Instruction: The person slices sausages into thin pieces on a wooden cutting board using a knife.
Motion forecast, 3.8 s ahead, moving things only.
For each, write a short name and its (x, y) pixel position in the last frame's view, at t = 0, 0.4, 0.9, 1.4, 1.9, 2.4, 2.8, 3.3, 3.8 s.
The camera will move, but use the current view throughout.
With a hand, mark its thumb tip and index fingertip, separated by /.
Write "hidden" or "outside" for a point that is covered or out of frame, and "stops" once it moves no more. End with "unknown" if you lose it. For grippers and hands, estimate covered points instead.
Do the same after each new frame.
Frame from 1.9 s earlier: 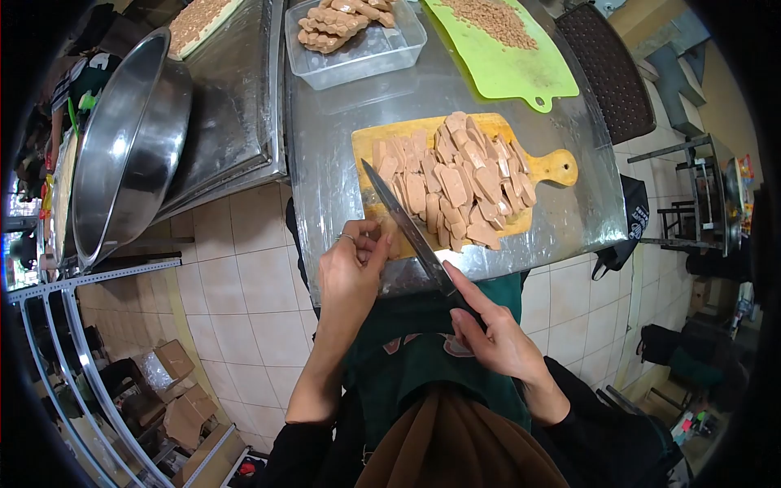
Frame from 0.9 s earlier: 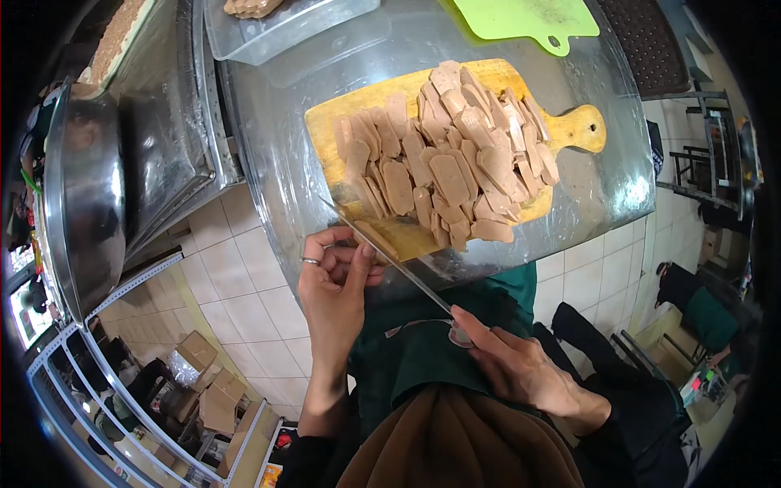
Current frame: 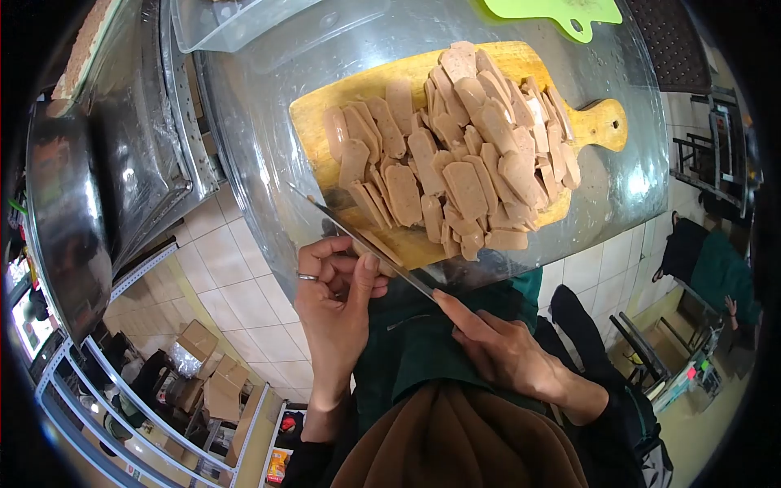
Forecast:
black-handled kitchen knife: (388, 261) (393, 257) (408, 279) (394, 268) (368, 244) (381, 251) (404, 243) (477, 222) (590, 231)
left hand: (369, 256)/(350, 243) (367, 255)/(348, 242) (364, 258)/(350, 244) (364, 257)/(353, 245) (362, 258)/(351, 247) (363, 256)/(352, 245) (367, 258)/(354, 245) (353, 246)/(343, 230) outside
right hand: (467, 341)/(445, 294) (465, 332)/(451, 281) (482, 358)/(469, 313) (467, 348)/(451, 303) (449, 328)/(427, 279) (451, 326)/(429, 280) (463, 300)/(438, 246) (535, 318)/(522, 247) (593, 318)/(603, 245)

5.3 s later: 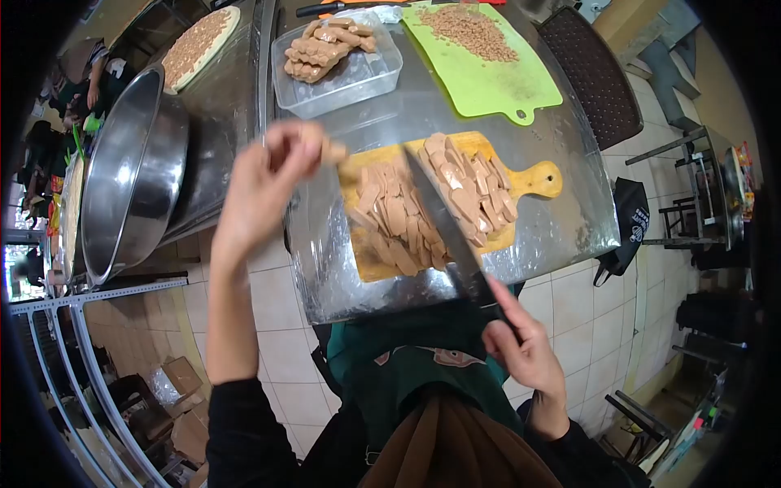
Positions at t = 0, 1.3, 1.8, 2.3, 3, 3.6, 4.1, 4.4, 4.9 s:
black-handled kitchen knife: (454, 242) (397, 275) (388, 279) (375, 262) (382, 255) (386, 269) (374, 260) (367, 251) (384, 251)
pinkish sausage: (330, 151) (371, 254) stops
left hand: (312, 143)/(319, 138) (369, 256)/(357, 248) stops
right hand: (492, 327)/(490, 279) (449, 347)/(437, 298) (449, 346)/(432, 300) (427, 325)/(412, 281) (432, 326)/(420, 276) (440, 339)/(426, 288) (426, 324)/(409, 277) (413, 314)/(400, 268) (422, 299)/(408, 263)

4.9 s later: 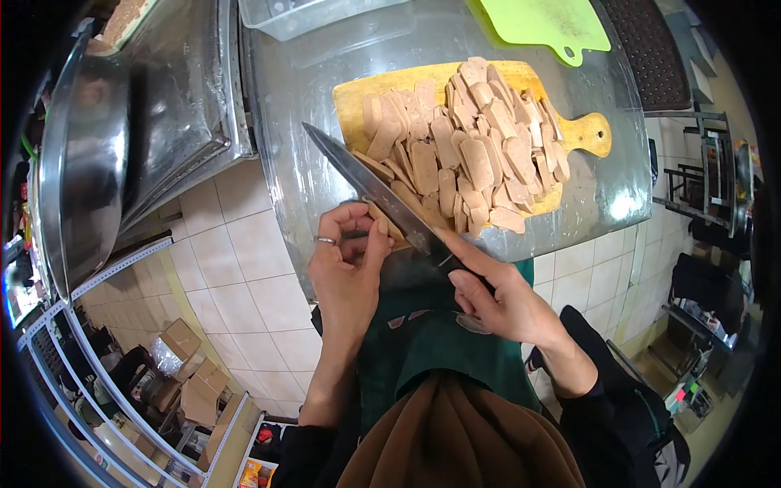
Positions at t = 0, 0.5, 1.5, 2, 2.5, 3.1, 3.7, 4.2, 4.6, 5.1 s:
black-handled kitchen knife: (404, 216) (462, 198) (483, 215) (488, 205) (500, 197) (510, 177) (582, 157) (593, 182) (490, 231) (430, 252)
pinkish sausage: (386, 223) (387, 216) (386, 193) hidden hidden hidden hidden hidden hidden hidden
pinkish sausage: hidden hidden hidden hidden hidden hidden hidden hidden outside (360, 210)
left hand: (380, 223)/(366, 209) (399, 227)/(371, 200) (378, 197)/(363, 170) (381, 162)/(362, 150) (415, 118)/(399, 105) (413, 93)/(402, 71) outside outside outside (356, 231)/(350, 220)
right hand: (456, 282)/(437, 232) (509, 276)/(494, 219) (514, 297)/(509, 240) (515, 290)/(513, 234) (525, 282)/(524, 222) (534, 269)/(535, 208) (590, 260)/(595, 199) (593, 269)/(601, 216) (517, 323)/(531, 262) (468, 329)/(467, 269)

